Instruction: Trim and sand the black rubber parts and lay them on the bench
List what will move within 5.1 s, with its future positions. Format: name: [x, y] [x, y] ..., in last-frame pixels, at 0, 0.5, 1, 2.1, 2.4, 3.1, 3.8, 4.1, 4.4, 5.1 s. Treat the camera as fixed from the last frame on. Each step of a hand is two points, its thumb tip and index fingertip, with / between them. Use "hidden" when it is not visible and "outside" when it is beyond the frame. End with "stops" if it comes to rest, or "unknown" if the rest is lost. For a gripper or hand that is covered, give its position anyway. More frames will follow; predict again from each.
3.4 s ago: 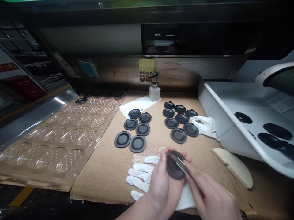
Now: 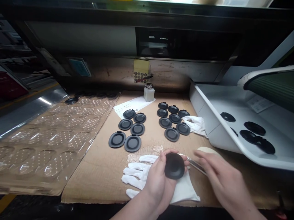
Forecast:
beige half-round sanding pad: [211, 156] [211, 160] [192, 182] [207, 161] [193, 170] [194, 183] [178, 176] [173, 171] [189, 174] [179, 170]
right hand: [200, 161]/[193, 154] [208, 158]/[210, 147] [195, 188]/[183, 174] [199, 166]/[192, 157] [193, 173]/[183, 165] [197, 184]/[184, 175] [177, 175]/[169, 167] [175, 172]/[167, 164] [190, 179]/[180, 169] [179, 171]/[174, 163]

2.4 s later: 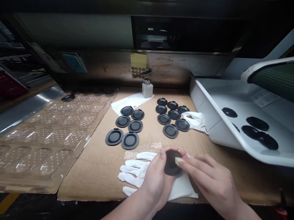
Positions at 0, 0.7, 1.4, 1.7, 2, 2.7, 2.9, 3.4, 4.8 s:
beige half-round sanding pad: [191, 168] [191, 182] [174, 175] [169, 170] [185, 173] [176, 169] [177, 180] [193, 157] [228, 167]
left hand: [161, 149]/[175, 150] [161, 150]/[175, 151] [157, 148]/[174, 150] [155, 148]/[174, 151] [153, 148]/[174, 149] [156, 148]/[173, 149] stops
right hand: [191, 171]/[180, 163] [194, 182]/[181, 173] [174, 173]/[165, 165] [172, 170]/[164, 162] [188, 177]/[177, 168] [176, 169]/[171, 161] [177, 180]/[169, 172] [196, 163]/[188, 154] [192, 163]/[192, 154]

